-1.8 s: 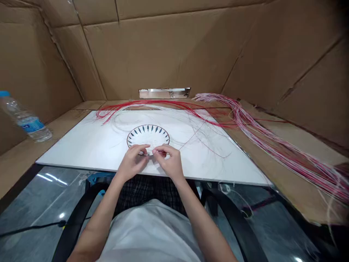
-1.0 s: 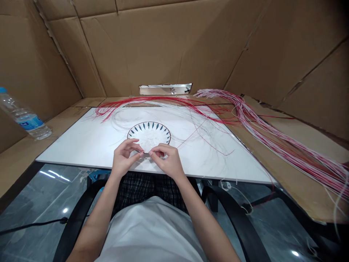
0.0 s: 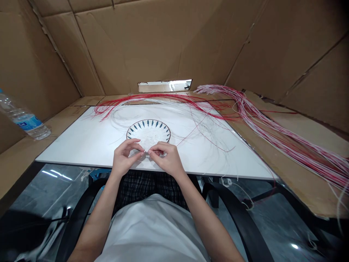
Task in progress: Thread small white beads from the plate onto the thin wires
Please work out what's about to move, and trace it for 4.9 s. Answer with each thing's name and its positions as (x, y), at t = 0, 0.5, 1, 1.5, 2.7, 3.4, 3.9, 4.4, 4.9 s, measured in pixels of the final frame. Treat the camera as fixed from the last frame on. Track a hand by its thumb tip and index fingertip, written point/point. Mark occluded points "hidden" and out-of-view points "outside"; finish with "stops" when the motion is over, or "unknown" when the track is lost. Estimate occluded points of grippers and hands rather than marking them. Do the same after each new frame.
left hand: (144, 154)/(140, 141) (145, 153)/(141, 141) (144, 152)/(140, 141) (144, 153)/(140, 141) (148, 156)/(151, 144) (146, 153)/(150, 143) (145, 153)/(149, 143) (145, 152)/(146, 142) (141, 152)/(136, 138)

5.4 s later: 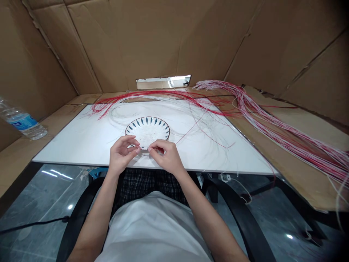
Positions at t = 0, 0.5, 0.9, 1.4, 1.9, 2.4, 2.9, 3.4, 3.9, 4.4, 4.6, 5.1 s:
left hand: (140, 151)/(135, 137) (142, 153)/(137, 139) (142, 153)/(137, 139) (141, 152)/(137, 138) (141, 152)/(137, 139) (141, 153)/(138, 140) (142, 153)/(139, 140) (142, 154)/(141, 141) (141, 152)/(140, 141) stops

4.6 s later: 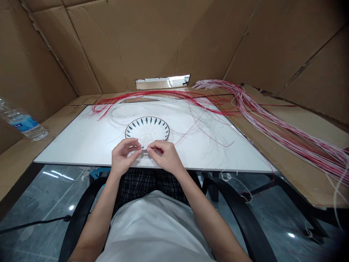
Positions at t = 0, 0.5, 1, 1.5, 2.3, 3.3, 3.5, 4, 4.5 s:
thin red wire: (184, 135) (186, 134) (192, 132) (192, 132) (192, 133) (188, 133) stops
left hand: (142, 152)/(137, 141) (141, 151)/(138, 141) (139, 148)/(145, 135) (140, 150)/(147, 139) (141, 150)/(143, 140) (138, 152)/(131, 141) stops
right hand: (149, 149)/(147, 152) (151, 149)/(149, 153) (156, 142)/(155, 146) (156, 143)/(155, 147) (155, 143)/(153, 147) (151, 150)/(150, 154) stops

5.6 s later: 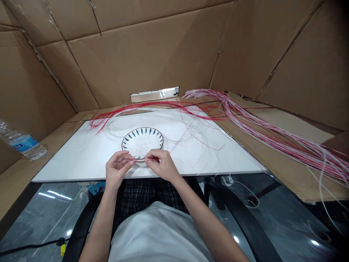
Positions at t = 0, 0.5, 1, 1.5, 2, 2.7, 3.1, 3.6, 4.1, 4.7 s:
left hand: (134, 162)/(129, 153) (136, 162)/(130, 153) (136, 164)/(131, 154) (136, 163)/(132, 155) (136, 163)/(132, 155) (136, 164)/(130, 155) (137, 165)/(131, 155) (139, 163)/(141, 149) (140, 162)/(143, 151) (137, 161)/(133, 150)

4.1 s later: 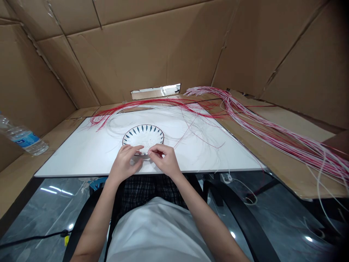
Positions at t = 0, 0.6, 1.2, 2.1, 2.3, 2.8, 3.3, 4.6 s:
left hand: (140, 158)/(144, 147) (138, 158)/(134, 146) (135, 158)/(127, 146) (135, 158)/(128, 147) (136, 159)/(129, 147) (135, 158)/(130, 148) (136, 160)/(131, 148) (138, 159)/(141, 146)

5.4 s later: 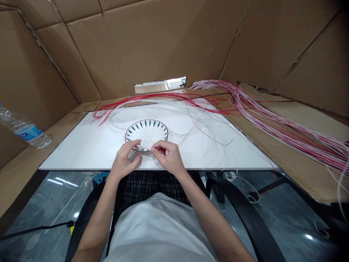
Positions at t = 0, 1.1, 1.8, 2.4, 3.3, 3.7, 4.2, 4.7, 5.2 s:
left hand: (139, 154)/(142, 141) (140, 154)/(142, 142) (140, 154)/(142, 144) (140, 154)/(142, 143) (138, 153)/(140, 144) (135, 152)/(133, 142) (135, 155)/(129, 142) (135, 156)/(129, 142) (137, 156)/(132, 142)
right hand: (154, 149)/(151, 153) (153, 149)/(151, 153) (153, 150)/(151, 154) (153, 149)/(151, 153) (153, 150)/(151, 153) (153, 150)/(151, 154) (149, 154)/(147, 157) (149, 154)/(147, 158) (151, 156)/(148, 159)

